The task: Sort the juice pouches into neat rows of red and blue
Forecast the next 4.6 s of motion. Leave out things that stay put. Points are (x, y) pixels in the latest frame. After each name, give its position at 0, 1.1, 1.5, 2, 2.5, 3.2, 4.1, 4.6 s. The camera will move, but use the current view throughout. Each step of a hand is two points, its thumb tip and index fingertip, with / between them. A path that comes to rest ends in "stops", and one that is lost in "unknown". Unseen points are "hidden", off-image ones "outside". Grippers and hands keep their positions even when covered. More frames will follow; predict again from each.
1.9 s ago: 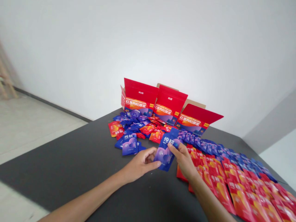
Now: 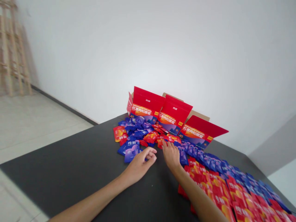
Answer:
red juice pouch: (163, 143) (164, 193) (173, 193) (184, 183) (180, 187) (191, 188) stops
blue juice pouch: (132, 151) (132, 151) (132, 151) (132, 151) (132, 151) (132, 151) (139, 153) (146, 159)
left hand: (157, 157)/(157, 155) (170, 182)/(163, 195) (171, 191)/(168, 191) (168, 192)/(163, 193) (163, 186)/(165, 179) (157, 160)/(158, 154) (136, 139)/(134, 134) (151, 145)/(150, 146)
right hand: (164, 147)/(163, 141) (168, 182)/(164, 190) (173, 179)/(170, 190) (182, 167)/(185, 177) (177, 171)/(178, 171) (158, 169)/(158, 163) (140, 160)/(141, 156) (146, 168)/(146, 158)

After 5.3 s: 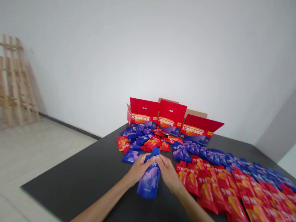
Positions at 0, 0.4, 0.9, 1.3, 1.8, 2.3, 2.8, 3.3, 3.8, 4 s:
blue juice pouch: (150, 176) (148, 173) (155, 167) (158, 169) (189, 154) (177, 152) (178, 152) (176, 152) stops
left hand: (157, 156)/(157, 161) (155, 155)/(157, 158) (158, 159)/(160, 159) (162, 164)/(161, 165) (164, 170)/(162, 166) stops
right hand: (157, 156)/(151, 160) (153, 162)/(148, 159) (163, 154)/(157, 154) (163, 154)/(161, 158) (190, 141)/(190, 144) (176, 141)/(178, 139) (168, 154)/(170, 147) (177, 151)/(184, 146) unknown

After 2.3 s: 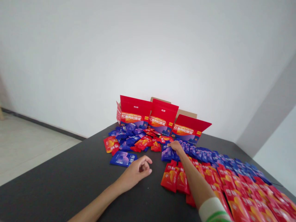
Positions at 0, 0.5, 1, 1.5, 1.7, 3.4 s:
right hand: (167, 141)/(169, 139) (159, 155)/(161, 147) (168, 151)/(174, 146) unknown

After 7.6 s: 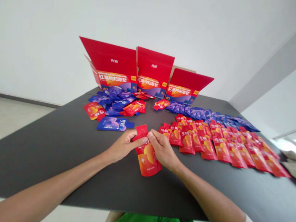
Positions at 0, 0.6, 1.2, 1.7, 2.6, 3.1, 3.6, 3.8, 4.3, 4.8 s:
red juice pouch: (147, 152) (137, 154) (144, 151) (139, 155) (157, 123) (165, 118) (168, 116) stops
left hand: (150, 139)/(147, 142) (146, 136)/(141, 145) (148, 141)/(146, 144) (147, 139)/(147, 143) (144, 135)/(139, 140) (146, 137)/(143, 133) (146, 137)/(143, 132) (145, 136)/(144, 132) (142, 132)/(142, 130) (140, 129)/(139, 112)
right hand: (148, 134)/(152, 144) (137, 156)/(140, 156) (149, 136)/(145, 148) (142, 145)/(145, 151) (171, 117)/(169, 123) unknown

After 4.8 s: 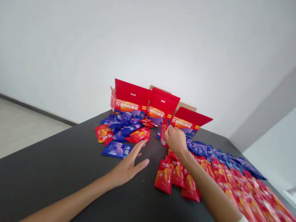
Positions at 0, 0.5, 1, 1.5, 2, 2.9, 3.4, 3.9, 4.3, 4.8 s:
red juice pouch: (165, 135) (144, 167) (141, 169) (140, 177) (145, 175) (151, 170) (147, 169) (167, 152) (166, 151) (164, 151)
left hand: (148, 161)/(149, 143) (152, 163)/(155, 161) (148, 156)/(145, 162) (147, 159)/(144, 168) (152, 169)/(148, 173) (149, 161)/(149, 165) (145, 155)/(144, 163) (148, 158)/(148, 155) (147, 159)/(148, 155) (148, 161)/(149, 157)
right hand: (166, 132)/(164, 134) (151, 156)/(150, 158) (148, 159)/(150, 168) (147, 163)/(144, 168) (151, 159)/(148, 168) (153, 156)/(154, 168) (150, 157)/(149, 163) (168, 145)/(171, 150) (170, 145)/(172, 146) (159, 157)/(165, 147)

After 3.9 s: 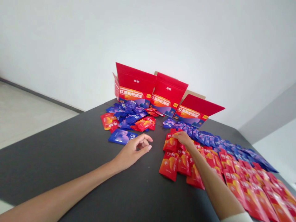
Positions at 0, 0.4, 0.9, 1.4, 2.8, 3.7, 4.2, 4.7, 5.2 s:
red juice pouch: (144, 123) (144, 123) (144, 123) (141, 126) (142, 146) (143, 168) (145, 164) (146, 162) (145, 158)
left hand: (152, 147)/(153, 144) (152, 147)/(153, 143) (152, 149)/(154, 145) (148, 148)/(153, 143) (149, 140)/(153, 140) (155, 154)/(149, 162) (155, 153)/(152, 161) (153, 148)/(144, 161) (149, 144)/(148, 154)
right hand: (173, 134)/(176, 140) (175, 135)/(177, 135) (164, 146)/(169, 136) (144, 131)/(143, 119) (156, 144)/(157, 139) (154, 150)/(152, 146) (159, 140)/(156, 143) (153, 150)/(155, 152) (153, 148)/(157, 157)

